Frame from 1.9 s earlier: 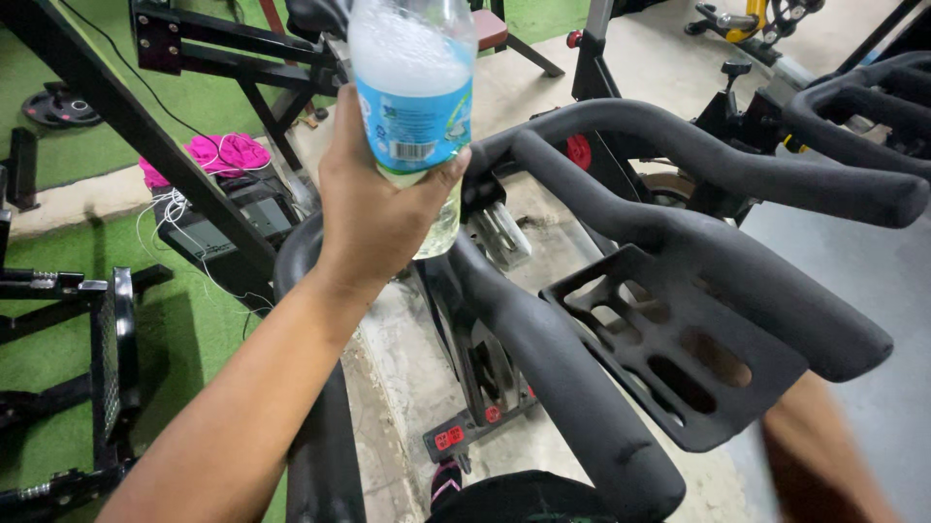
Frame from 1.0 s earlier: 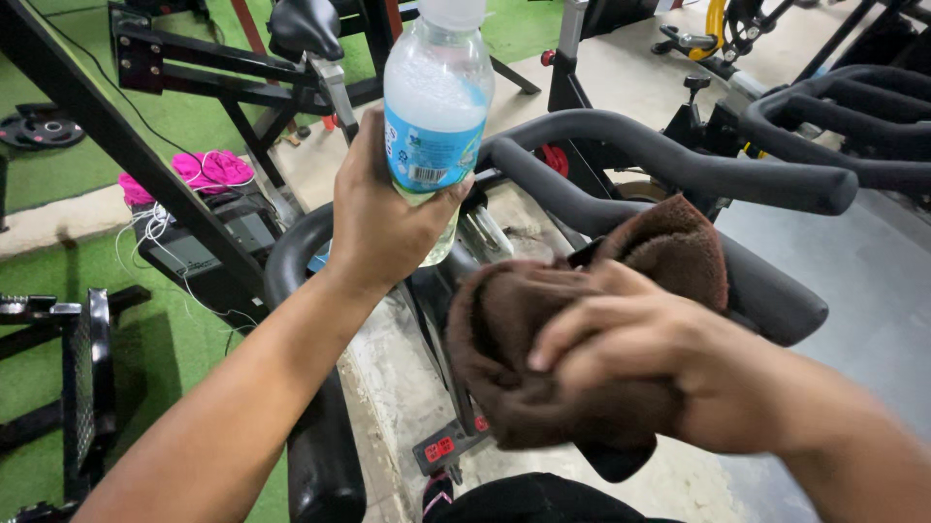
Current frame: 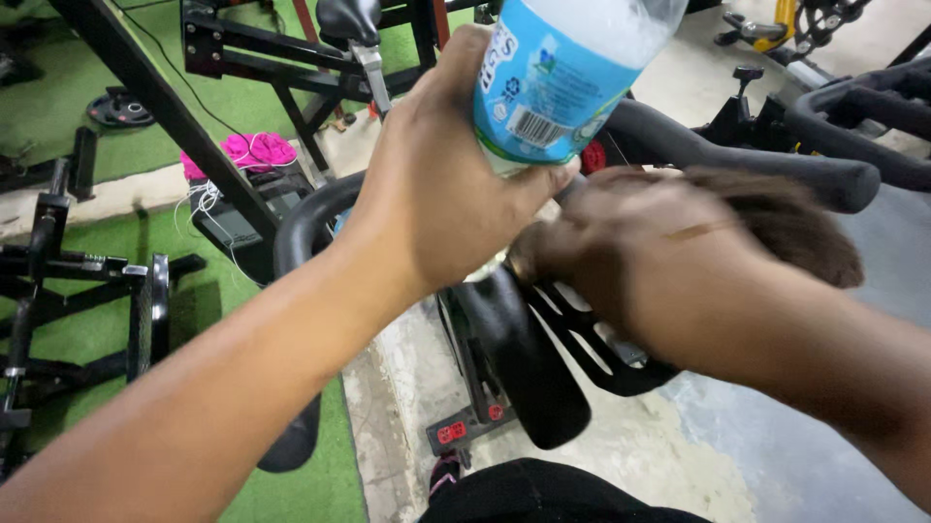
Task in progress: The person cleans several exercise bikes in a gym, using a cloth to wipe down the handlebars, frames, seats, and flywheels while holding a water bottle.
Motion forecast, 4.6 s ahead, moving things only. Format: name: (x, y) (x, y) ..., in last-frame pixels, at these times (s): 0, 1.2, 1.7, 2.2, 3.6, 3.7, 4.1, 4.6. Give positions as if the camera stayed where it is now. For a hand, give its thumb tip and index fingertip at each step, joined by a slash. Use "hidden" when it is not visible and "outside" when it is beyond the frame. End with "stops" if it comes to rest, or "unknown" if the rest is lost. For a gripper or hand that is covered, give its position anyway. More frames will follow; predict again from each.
clear plastic bottle with blue label: (548, 105) (529, 143) (525, 140) (520, 115) (573, 84) (563, 99) (560, 110) (560, 166)
brown cloth: (713, 232) (653, 286) (782, 304) (653, 242) (599, 247) (585, 239) (545, 205) (577, 218)
left hand: (564, 161)/(524, 62) (552, 182)/(509, 83) (553, 179)/(505, 73) (548, 155)/(508, 70) (662, 119)/(551, 50) (646, 131)/(536, 58) (622, 143)/(523, 56) (627, 215)/(561, 169)
right hand: (595, 281)/(555, 254) (618, 279)/(565, 225) (762, 299)/(724, 234) (637, 223)/(592, 202) (595, 227)/(530, 211) (549, 205)/(504, 189) (512, 151)/(494, 135) (457, 158)/(447, 145)

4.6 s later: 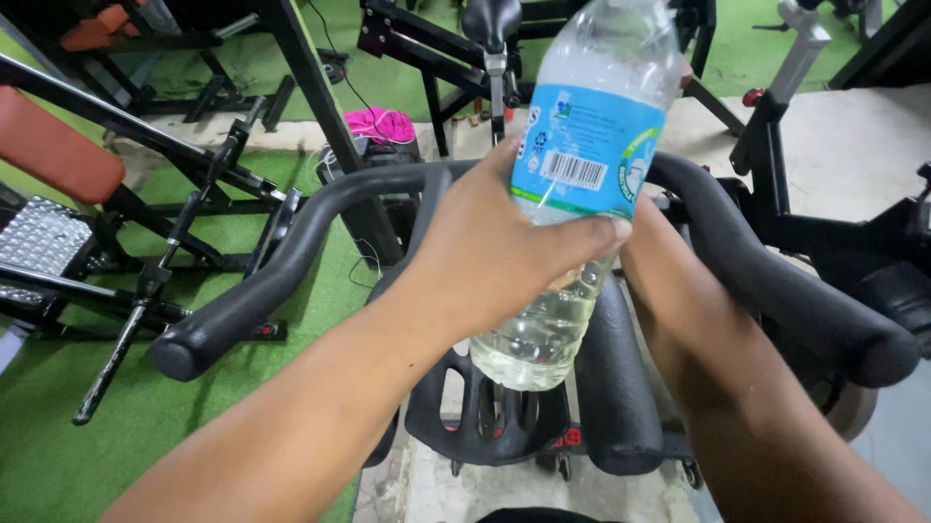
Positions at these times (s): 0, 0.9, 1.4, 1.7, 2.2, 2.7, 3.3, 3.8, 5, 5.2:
clear plastic bottle with blue label: (579, 174) (563, 168) (536, 145) (501, 166) (490, 186) (508, 195) (504, 171) (553, 86) (530, 166) (528, 171)
brown cloth: (629, 253) (678, 312) (591, 253) (619, 268) (616, 258) (909, 208) (657, 242) (606, 202) hidden hidden
left hand: (616, 234)/(590, 182) (588, 219)/(561, 156) (561, 200)/(526, 108) (464, 191)/(520, 121) (471, 173)/(529, 131) (519, 229)/(511, 130) (511, 202)/(492, 102) (570, 133)/(551, 6) (537, 206)/(524, 113) (536, 210)/(523, 117)
right hand: (543, 162)/(544, 150) (748, 305)/(694, 260) (622, 234)/(589, 213) (693, 216)/(640, 191) (694, 198)/(635, 172) (772, 180)/(736, 171) (663, 237)/(643, 216) (614, 213)/(605, 189) (536, 179)/(526, 147) (533, 192)/(521, 160)

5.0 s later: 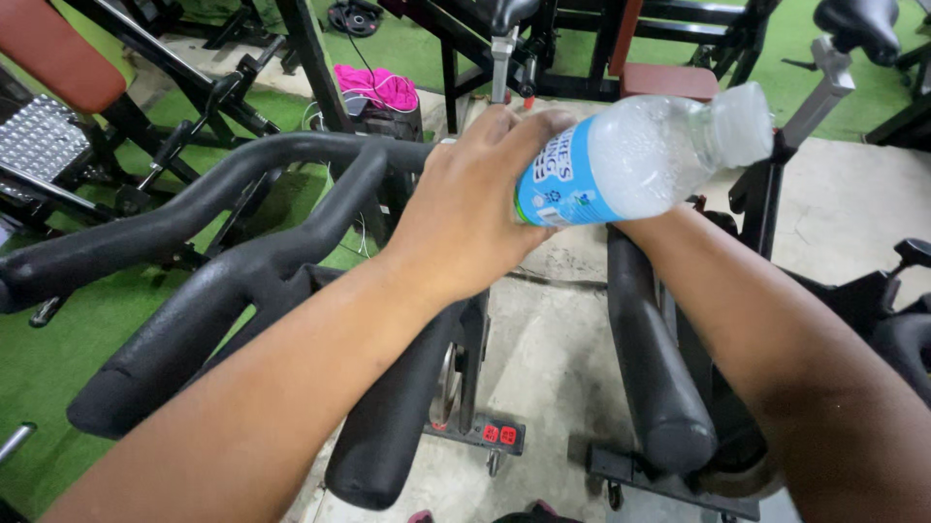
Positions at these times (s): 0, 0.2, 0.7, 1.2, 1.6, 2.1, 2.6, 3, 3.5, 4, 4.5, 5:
clear plastic bottle with blue label: (564, 174) (560, 178) (561, 178) (580, 189) (573, 169) (610, 176) (608, 172) (541, 212) (514, 186) (510, 227) (402, 236) (282, 246)
brown cloth: hidden hidden hidden (685, 281) (597, 278) (649, 357) (660, 377) (654, 368) (650, 374) (655, 323) (584, 196) (613, 227)
left hand: (565, 216)/(565, 118) (562, 219)/(563, 120) (547, 222)/(572, 127) (565, 220)/(592, 131) (557, 209)/(588, 120) (590, 210)/(625, 115) (601, 213)/(622, 107) (540, 257)/(578, 158) (527, 261)/(514, 154) (537, 295)/(532, 176) (443, 303)/(432, 180) (370, 284)/(327, 202)
right hand: (552, 172)/(545, 138) (547, 186)/(538, 151) (591, 197)/(581, 162) (640, 244)/(627, 238) (613, 252)/(602, 246) (649, 451)/(636, 408) (635, 436)/(658, 366) (678, 442)/(666, 392) (634, 435)/(687, 411) (695, 356)/(677, 313) (612, 227)/(593, 182) (634, 264)/(606, 234)

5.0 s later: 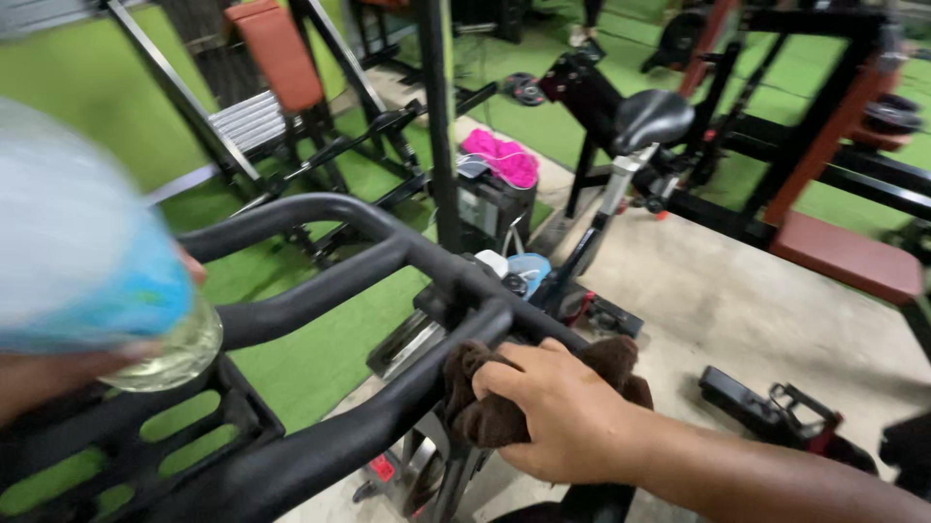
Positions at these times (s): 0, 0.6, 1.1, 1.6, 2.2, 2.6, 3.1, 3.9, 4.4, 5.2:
clear plastic bottle with blue label: (95, 291) (324, 325) (488, 287) (516, 232) (489, 166) (471, 157) (456, 146) (340, 231) (361, 235) (335, 230)
brown cloth: (502, 392) (567, 251) (512, 168) (509, 186) (481, 283) (475, 271) (468, 254) (472, 200) (468, 200) (451, 216)
left hand: (179, 351)/(191, 260) (372, 377)/(321, 255) (515, 365)/(430, 334) (521, 265)/(491, 250) (521, 188)/(462, 174) (502, 181)/(431, 161) (487, 173)/(420, 146) (352, 218)/(349, 205) (380, 214)/(374, 219) (372, 245)/(306, 211)
right hand: (506, 448)/(485, 398) (558, 228)/(512, 189) (530, 115)/(483, 139) (508, 132)/(465, 164) (475, 240)/(446, 225) (450, 243)/(427, 220) (427, 232)/(407, 220) (461, 166)/(445, 171) (456, 172)/(438, 176) (462, 224)/(447, 212)

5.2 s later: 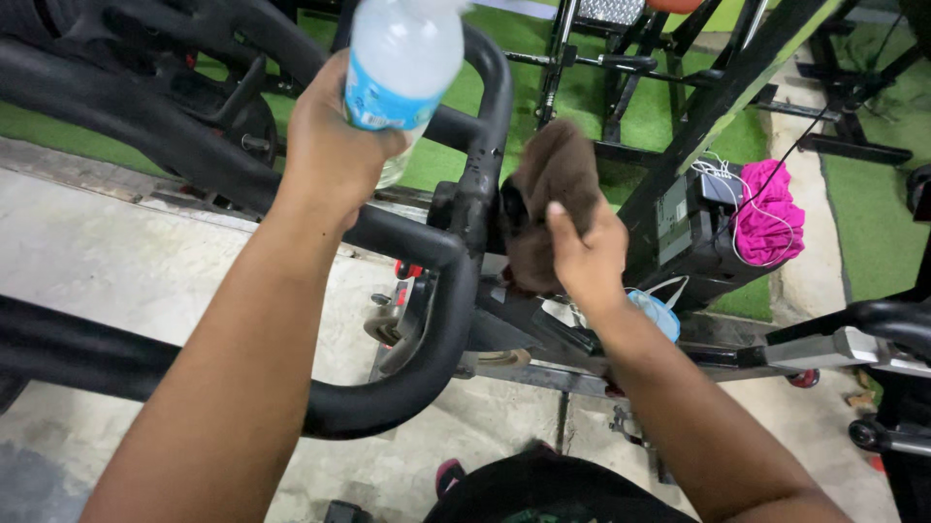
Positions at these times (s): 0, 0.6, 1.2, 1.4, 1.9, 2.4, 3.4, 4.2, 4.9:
clear plastic bottle with blue label: (396, 94) (426, 104) (433, 113) (445, 117) (451, 114) (494, 135) (552, 178) (564, 203) (605, 210)
brown cloth: (550, 203) (514, 236) (520, 294) (523, 293) (531, 288) (538, 295) (547, 303) (526, 312) (508, 320)
left hand: (410, 135)/(390, 59) (446, 147)/(428, 77) (457, 146)/(433, 73) (456, 160)/(435, 75) (463, 158)/(446, 77) (492, 176)/(477, 93) (544, 234)/(543, 136) (550, 260)/(549, 162) (577, 235)/(588, 163)
right hand: (547, 219)/(554, 199) (507, 286)/(505, 259) (522, 296)/(522, 267) (487, 308)/(482, 282) (536, 301)/(542, 271) (486, 304)/(478, 280) (548, 262)/(539, 253) (473, 297)/(467, 278) (509, 343)/(492, 320)

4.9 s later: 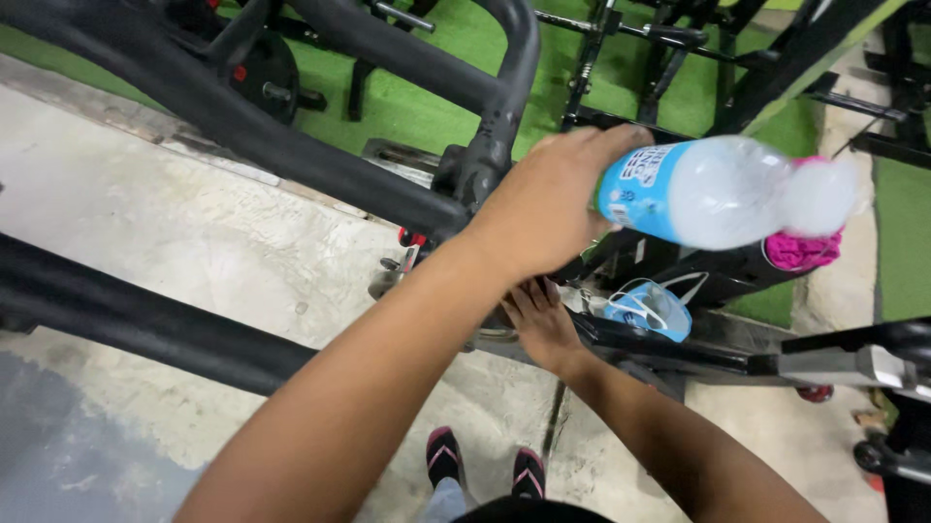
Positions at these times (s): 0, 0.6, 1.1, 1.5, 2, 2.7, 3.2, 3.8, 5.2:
clear plastic bottle with blue label: (655, 190) (653, 251) (634, 210) (635, 236) (607, 337) (464, 451) (491, 457) (535, 439) (505, 444)
brown cloth: (521, 298) (515, 320) (511, 336) (518, 329) (548, 253) (551, 288) (549, 277) (691, 362) (581, 329)
left hand: (617, 216)/(644, 133) (620, 279)/(659, 190) (624, 256)/(630, 161) (615, 272)/(635, 198) (618, 392)/(597, 297) (496, 468)/(471, 423) (524, 476)/(495, 435) (567, 453)/(533, 428) (530, 444)/(497, 433)
right hand: (520, 321)/(504, 296) (423, 321)/(405, 301) (517, 360)/(490, 329) (525, 361)/(494, 321) (542, 285)/(548, 253) (529, 303)/(541, 285) (547, 288)/(557, 258) (701, 372)/(685, 356) (599, 343)/(558, 328)

